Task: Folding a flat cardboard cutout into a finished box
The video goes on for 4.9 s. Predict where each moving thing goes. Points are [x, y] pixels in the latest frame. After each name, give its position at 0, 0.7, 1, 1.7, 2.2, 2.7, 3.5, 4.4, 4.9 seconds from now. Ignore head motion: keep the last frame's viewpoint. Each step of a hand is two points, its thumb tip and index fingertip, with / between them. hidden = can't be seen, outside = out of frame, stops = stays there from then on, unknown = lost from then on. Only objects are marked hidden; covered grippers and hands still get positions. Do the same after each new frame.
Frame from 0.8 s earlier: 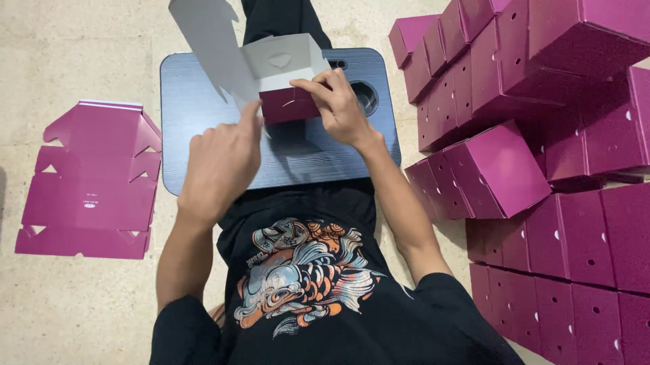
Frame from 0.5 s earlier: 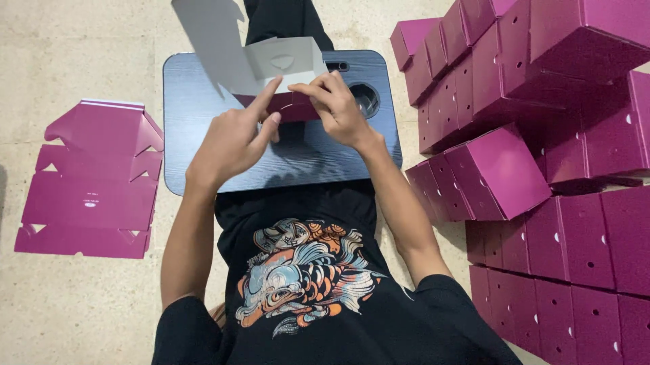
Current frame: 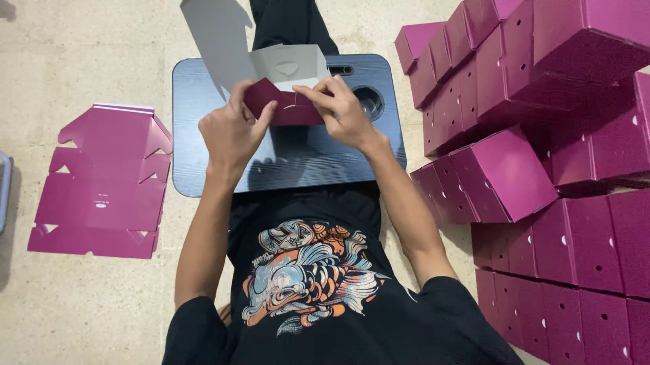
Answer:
magenta cardboard box: [286, 87] [288, 87] [283, 99] [297, 114] [299, 114] [305, 111] [299, 102] [287, 99] [284, 98]
left hand: [271, 104]/[251, 85] [281, 116]/[283, 85] [265, 113]/[254, 124] [248, 112]/[257, 92] [250, 110]/[252, 121] [251, 103]/[260, 99] [252, 86]/[248, 87] [240, 114]/[258, 94] [260, 121]/[264, 98]
right hand: [316, 97]/[295, 88] [302, 100]/[290, 74] [308, 96]/[296, 91] [340, 97]/[331, 86] [340, 93]/[375, 64] [364, 78]/[360, 71] [342, 81]/[354, 51] [327, 121]/[326, 94] [331, 114]/[329, 99]

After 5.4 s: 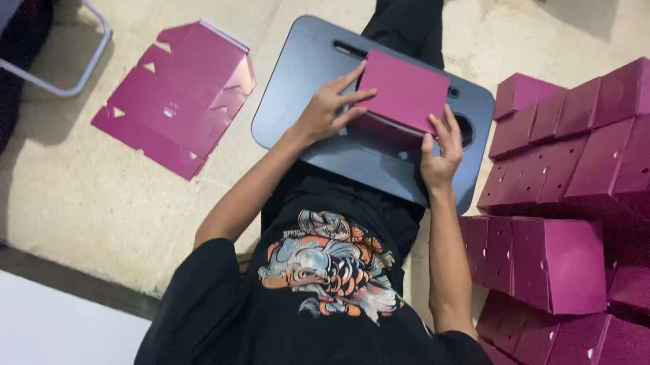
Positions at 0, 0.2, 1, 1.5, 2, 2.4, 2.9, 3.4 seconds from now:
magenta cardboard box: [402, 99] [400, 100] [407, 100] [505, 175] [608, 262] [615, 266] [613, 272] [613, 272]
left hand: [366, 109]/[377, 91] [365, 115]/[375, 95] [371, 123]/[375, 85] [437, 177]/[457, 117] [531, 234]/[563, 217] [556, 245]/[588, 228] [511, 215]/[567, 201] [375, 221]/[363, 237]
right hand: [428, 133]/[431, 117] [428, 136]/[426, 119] [425, 133]/[449, 105] [462, 220]/[484, 218] [569, 290]/[588, 291] [577, 289]/[582, 291] [477, 271]/[479, 259] [544, 268]/[545, 278]

